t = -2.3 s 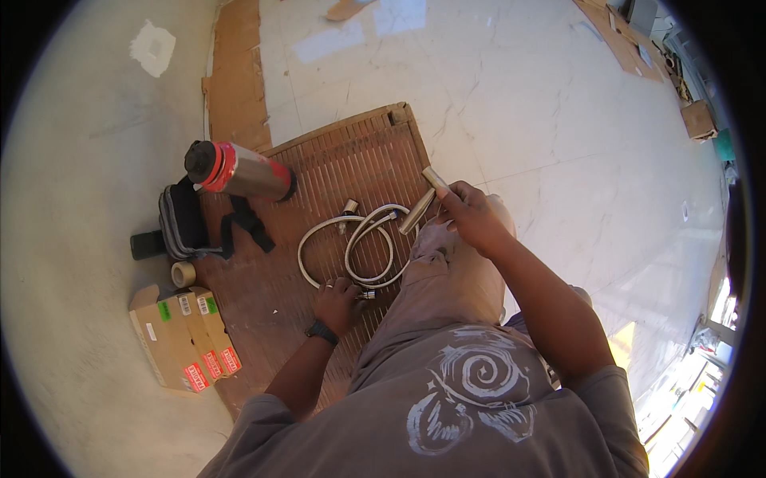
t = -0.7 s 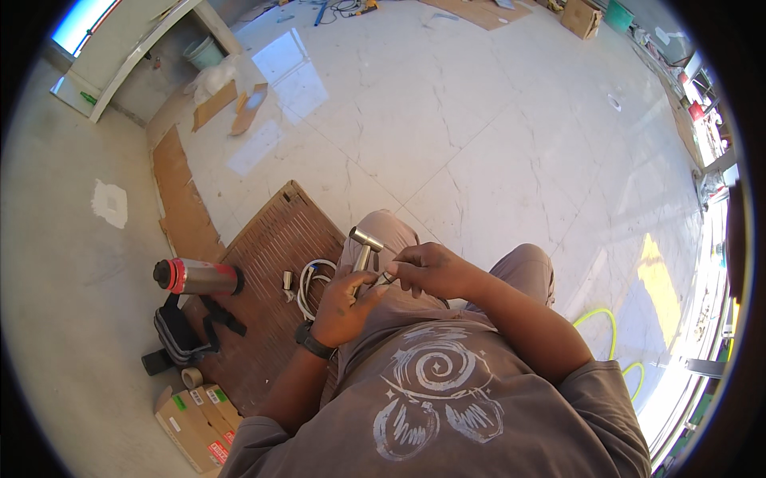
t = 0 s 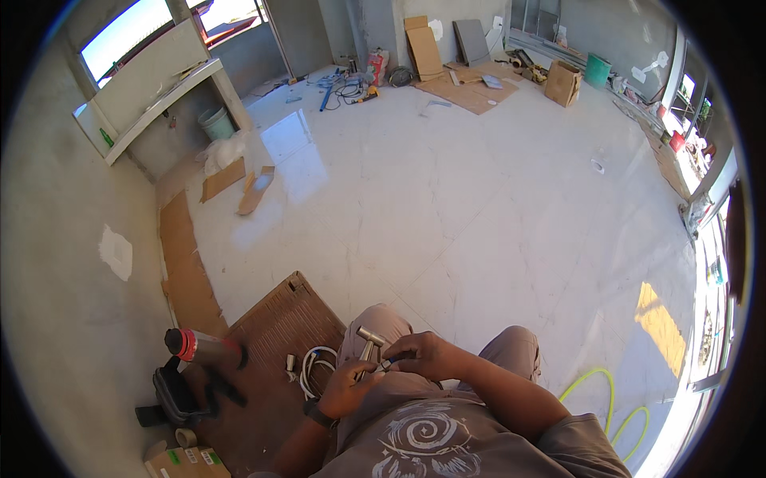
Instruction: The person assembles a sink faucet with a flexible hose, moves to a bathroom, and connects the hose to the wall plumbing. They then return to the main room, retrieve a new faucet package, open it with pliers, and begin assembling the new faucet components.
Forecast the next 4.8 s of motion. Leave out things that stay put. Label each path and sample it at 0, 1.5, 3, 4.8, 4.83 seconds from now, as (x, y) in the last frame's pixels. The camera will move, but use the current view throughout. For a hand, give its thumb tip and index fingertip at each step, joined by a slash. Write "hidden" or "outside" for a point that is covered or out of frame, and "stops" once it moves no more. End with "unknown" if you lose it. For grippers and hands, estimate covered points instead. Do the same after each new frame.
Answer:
steel handheld sprayer head: (367, 349) (424, 342) (427, 367) (422, 362) (418, 364)
flexible metal hose: (314, 364) (320, 363) (320, 364) (335, 367) (333, 369)
left hand: (380, 376)/(376, 369) (378, 375)/(384, 371) (398, 390)/(396, 366) (388, 377)/(385, 361) (389, 384)/(388, 367)
right hand: (392, 366)/(387, 358) (432, 339)/(435, 327) (454, 384)/(436, 336) (471, 370)/(460, 340) (471, 374)/(461, 345)

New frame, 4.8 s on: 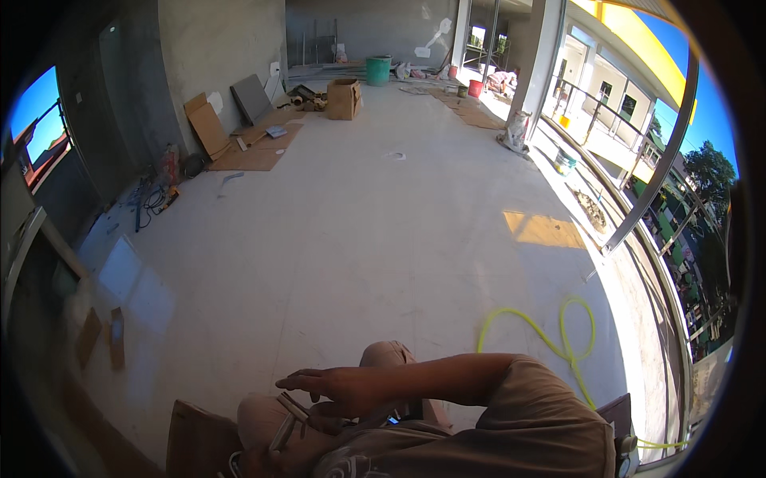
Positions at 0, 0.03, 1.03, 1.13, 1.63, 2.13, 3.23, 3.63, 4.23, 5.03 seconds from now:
steel handheld sprayer head: (287, 424) (282, 428) (231, 434) (231, 434) (226, 452) (234, 455) outside (237, 470) stops
flexible metal hose: (235, 461) (234, 464) (224, 464) (224, 465) (223, 465) (224, 466) (265, 476) (227, 477) stops
small blue plastic cap: hidden hidden hidden hidden hidden hidden (237, 459) (254, 452) (271, 445) (304, 423)
left hand: (277, 448)/(270, 436) (281, 453)/(274, 440) (276, 433)/(270, 433) (273, 431)/(265, 432) (299, 452)/(291, 449) (304, 461)/(299, 457) (244, 466)/(234, 463) (265, 462)/(258, 456) (276, 451)/(276, 448) (274, 452)/(276, 451)
right hand: (315, 414)/(290, 395) (318, 417)/(292, 399) (296, 439)/(286, 423) (296, 440)/(290, 426) (300, 459)/(278, 439) (301, 458)/(283, 438) (307, 465)/(297, 465) (271, 445)/(275, 441) (276, 442)/(282, 440) (313, 414)/(314, 410)

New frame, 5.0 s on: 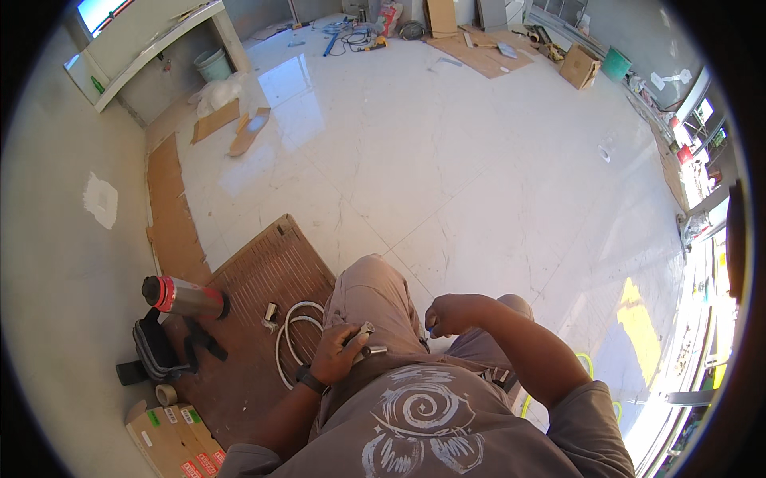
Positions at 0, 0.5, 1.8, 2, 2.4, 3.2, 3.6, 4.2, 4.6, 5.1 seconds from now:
steel handheld sprayer head: (372, 351) (372, 351) (372, 351) (372, 351) (359, 356) (402, 35) hidden hidden outside outside
flexible metal hose: (293, 332) (289, 339) (297, 346) (301, 345) (298, 331) (355, 239) (382, 12) outside outside outside
small metal sprayer holder: (270, 315) (270, 315) (262, 319) (274, 332) (342, 373) (284, 183) (170, 46) outside outside outside
small blue plastic cap: (431, 332) (382, 111) hidden hidden hidden hidden hidden hidden hidden hidden
left hand: (365, 336)/(364, 334) (370, 337)/(369, 326) (267, 322)/(263, 313) (278, 330)/(276, 321) (353, 375)/(347, 362) (317, 178)/(307, 170) (210, 17)/(206, 26) outside outside outside
right hand: (432, 325)/(430, 320) (371, 327)/(370, 313) (382, 344)/(379, 331) (380, 340)/(380, 328) (381, 327)/(383, 308) (434, 235)/(439, 226) (491, 66)/(500, 51) outside outside outside

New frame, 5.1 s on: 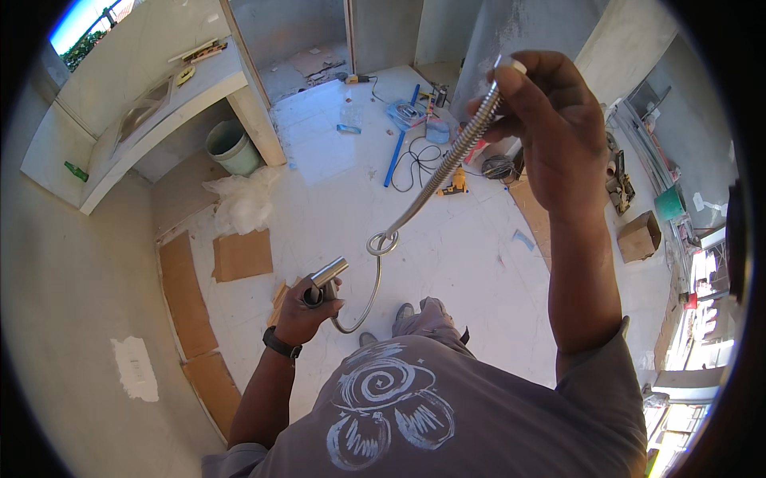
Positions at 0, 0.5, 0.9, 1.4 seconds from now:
steel handheld sprayer head: (328, 277) (339, 131) (301, 33) (312, 12)
flexible metal hose: (383, 244) (335, 34) (325, 30) (325, 20)
small metal sprayer holder: (312, 296) (322, 143) (310, 39) (303, 18)
left hand: (338, 304)/(333, 287) (337, 148)/(334, 134) (305, 44)/(306, 36) (313, 20)/(313, 20)
right hand: (505, 77)/(500, 71) outside (317, 26)/(319, 31) (327, 22)/(328, 29)

